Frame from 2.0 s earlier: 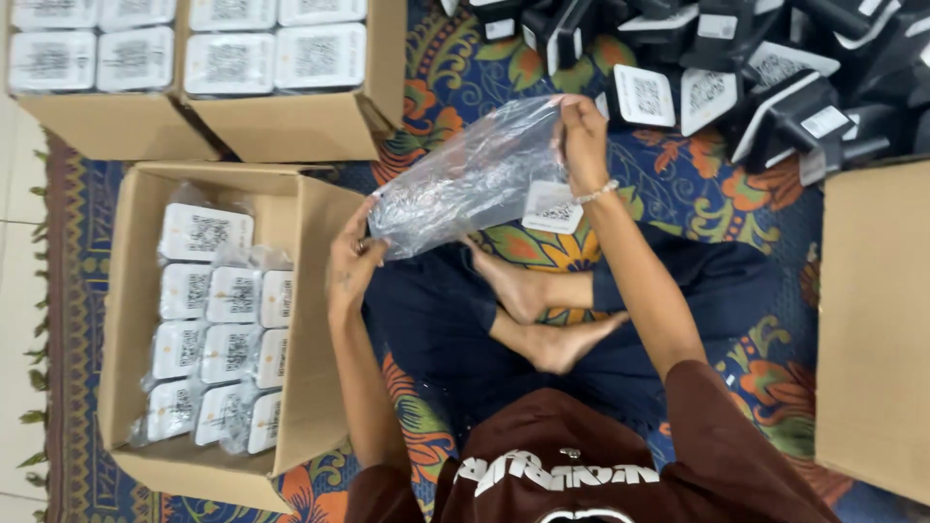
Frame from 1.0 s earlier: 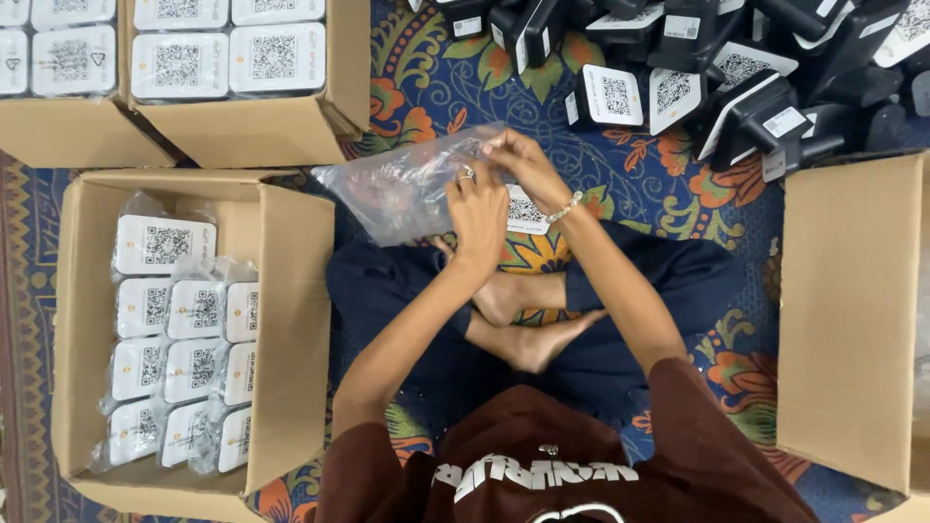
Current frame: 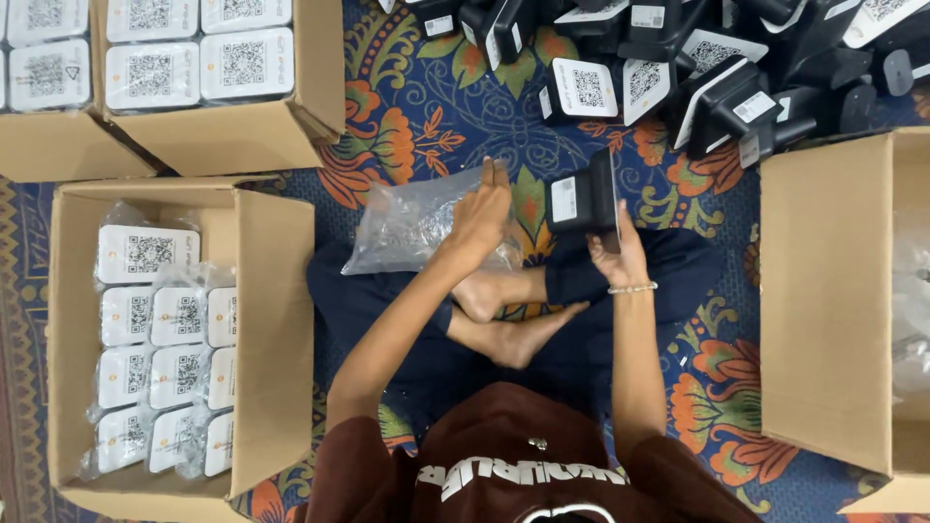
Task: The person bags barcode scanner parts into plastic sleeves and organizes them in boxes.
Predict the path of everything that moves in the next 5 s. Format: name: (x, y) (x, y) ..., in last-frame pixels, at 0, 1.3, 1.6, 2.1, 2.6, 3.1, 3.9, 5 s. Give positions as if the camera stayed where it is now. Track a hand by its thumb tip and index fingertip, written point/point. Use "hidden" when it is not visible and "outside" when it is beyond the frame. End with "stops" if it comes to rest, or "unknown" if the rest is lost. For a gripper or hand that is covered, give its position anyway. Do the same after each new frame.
clear plastic sleeve: (429, 225) (522, 237) (524, 235) (510, 207) (508, 192) (523, 184) (502, 192) (504, 213)
black scanner with white QR face: (584, 200) (517, 237) (517, 228) (510, 200) (508, 190) (523, 184) (502, 189) (504, 212)
left hand: (493, 219)/(493, 160) (581, 285)/(606, 245) (570, 307)/(600, 280) (544, 294)/(552, 273) (485, 223)/(484, 208) (483, 208)/(479, 195) (473, 207)/(506, 166) (493, 214)/(486, 173)
right hand: (625, 204)/(601, 206) (548, 266)/(552, 244) (520, 268)/(535, 236) (528, 246)/(525, 220) (568, 219)/(546, 193) (555, 203)/(549, 174) (528, 212)/(508, 189) (502, 219)/(494, 180)

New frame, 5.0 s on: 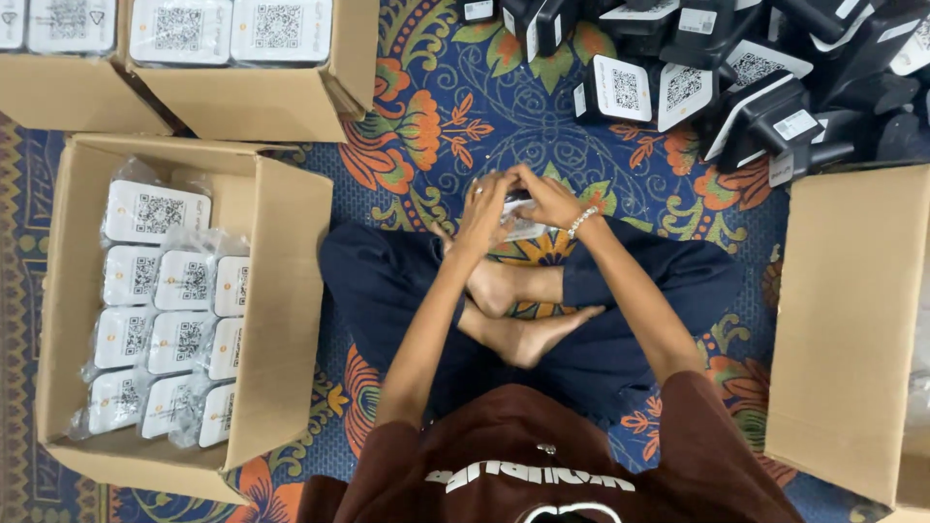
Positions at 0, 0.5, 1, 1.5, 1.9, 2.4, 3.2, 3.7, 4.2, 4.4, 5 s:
clear plastic sleeve: (520, 211) (511, 222) (134, 207) (131, 228) (161, 231) (187, 235) stops
black scanner with white QR face: (520, 209) (511, 222) (136, 209) (131, 228) (161, 231) (187, 238) stops
black scanner with white QR face: (620, 89) (620, 89) (620, 89) (620, 89) (620, 89) (620, 89) (620, 89) (577, 63) (476, 141) (487, 157) (527, 155)
left hand: (506, 210)/(502, 167) (508, 222)/(502, 189) (237, 229)/(206, 214) (184, 222)/(156, 223) (207, 239)/(176, 235) (211, 255)/(132, 244) (527, 134)/(529, 91) (557, 112)/(568, 29) (505, 154)/(426, 141) (508, 176)/(444, 170) (601, 254)/(605, 240)
right hand: (515, 215)/(509, 174) (523, 221)/(522, 205) (256, 184)/(199, 159) (197, 212)/(148, 167) (208, 200)/(186, 181) (298, 255)/(276, 231) (627, 197)/(631, 201) (639, 188)/(642, 198) (630, 187)/(632, 196) (639, 200)/(640, 206) (869, 355)/(879, 344)

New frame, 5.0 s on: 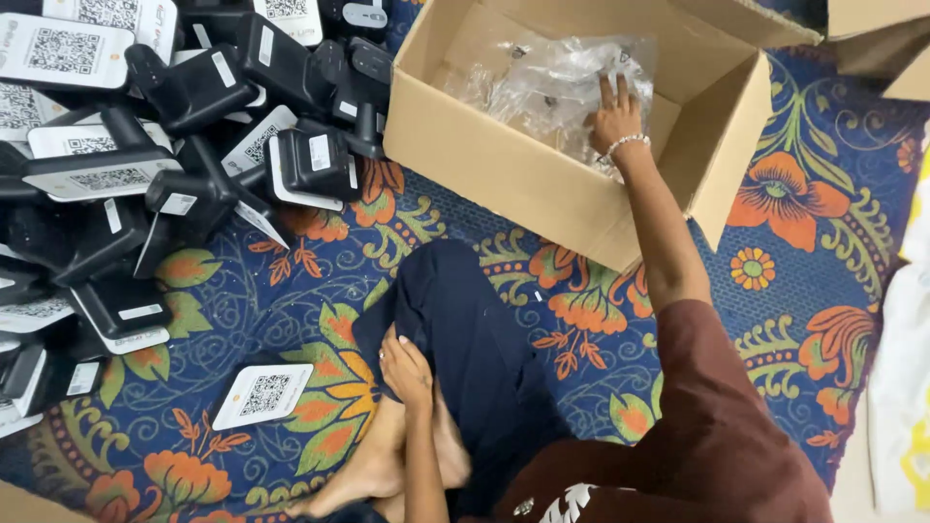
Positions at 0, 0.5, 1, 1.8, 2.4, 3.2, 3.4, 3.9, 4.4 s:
clear plastic sleeve: (584, 87) (597, 89) (612, 87) (270, 346) (320, 416) (358, 466) (359, 466) outside (307, 508)
left hand: (402, 337)/(393, 323) (391, 344)/(383, 331) (394, 346)/(385, 333) (304, 384)/(297, 377) (271, 419)/(289, 403) (252, 455)/(262, 436) (240, 461)/(249, 449) (187, 500)/(198, 491) (182, 486)/(190, 472)
right hand: (595, 132)/(588, 120) (592, 90)/(597, 71) (615, 93)/(603, 87) (306, 284)/(309, 286) (334, 479)/(278, 440) (347, 404)/(323, 409) (346, 401)/(323, 402) outside/(335, 514) (342, 488)/(324, 473)

